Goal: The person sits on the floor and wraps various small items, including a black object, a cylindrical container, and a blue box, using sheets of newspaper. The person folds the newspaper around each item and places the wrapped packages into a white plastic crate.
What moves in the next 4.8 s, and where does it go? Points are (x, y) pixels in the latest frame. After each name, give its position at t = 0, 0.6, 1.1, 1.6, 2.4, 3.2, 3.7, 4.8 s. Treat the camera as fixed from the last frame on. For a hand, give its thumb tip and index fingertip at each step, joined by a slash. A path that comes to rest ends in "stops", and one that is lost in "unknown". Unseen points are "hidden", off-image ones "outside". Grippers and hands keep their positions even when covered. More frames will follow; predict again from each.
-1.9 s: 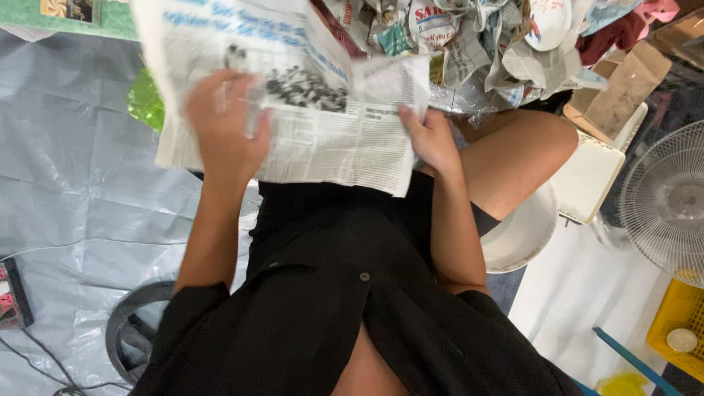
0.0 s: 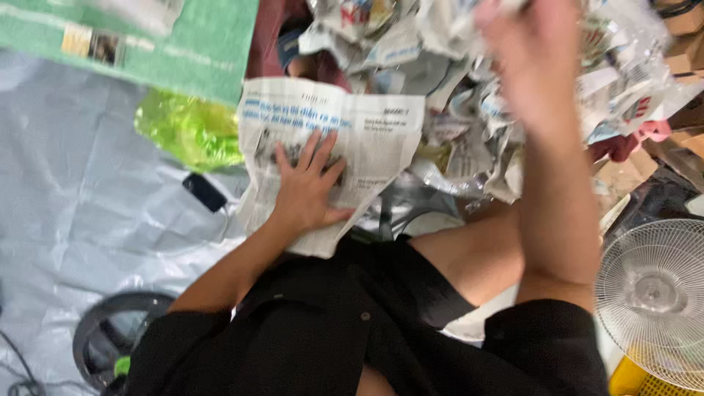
newspaper sheet with blue headline: (319, 154) (310, 163) (302, 185) (290, 185) (340, 176) (308, 183) (297, 178) (285, 207)
white ceramic cup: hidden (296, 154) (304, 176) (303, 189) (317, 192) hidden hidden hidden
left hand: (352, 212)/(341, 164) (341, 230)/(345, 208) (265, 198)/(269, 195) (198, 140)/(191, 135) (314, 225)/(297, 193) (291, 233)/(294, 203) (319, 152)/(316, 122) (251, 195)/(263, 177)
right hand: (492, 14)/outside (316, 194)/(303, 188) (329, 204)/(310, 203) (327, 215)/(312, 215) (380, 204)/(395, 189) (320, 178)/(346, 164) (318, 183)/(335, 169) (311, 180)/(304, 152)

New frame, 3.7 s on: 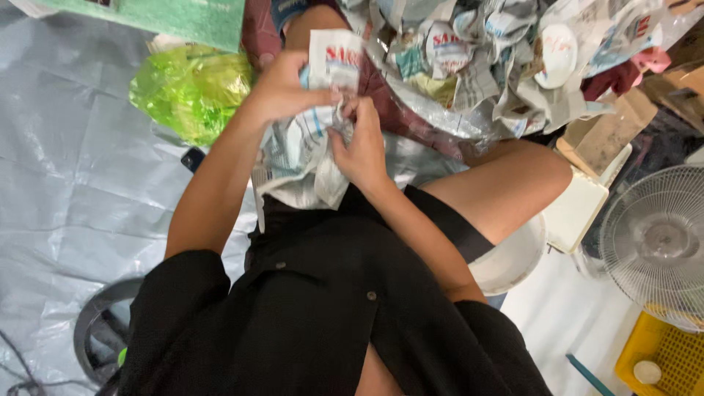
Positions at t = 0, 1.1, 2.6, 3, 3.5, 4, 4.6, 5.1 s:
newspaper sheet with blue headline: (313, 126) (306, 150) (316, 131) (301, 126) (300, 114) (384, 61) (615, 16) (578, 22)
left hand: (334, 99)/(329, 72) (273, 140)/(285, 119) (306, 148)/(317, 140) (301, 168)/(307, 144) (296, 162)/(302, 148) (352, 115)/(365, 101) (391, 119)/(410, 95) (431, 162)/(456, 149)
right hand: (333, 131)/(350, 113) (329, 123)/(323, 92) (336, 168)/(336, 161) (320, 150)/(326, 141) (322, 167)/(308, 135) (394, 124)/(381, 101) (586, 33)/(616, 13) unknown

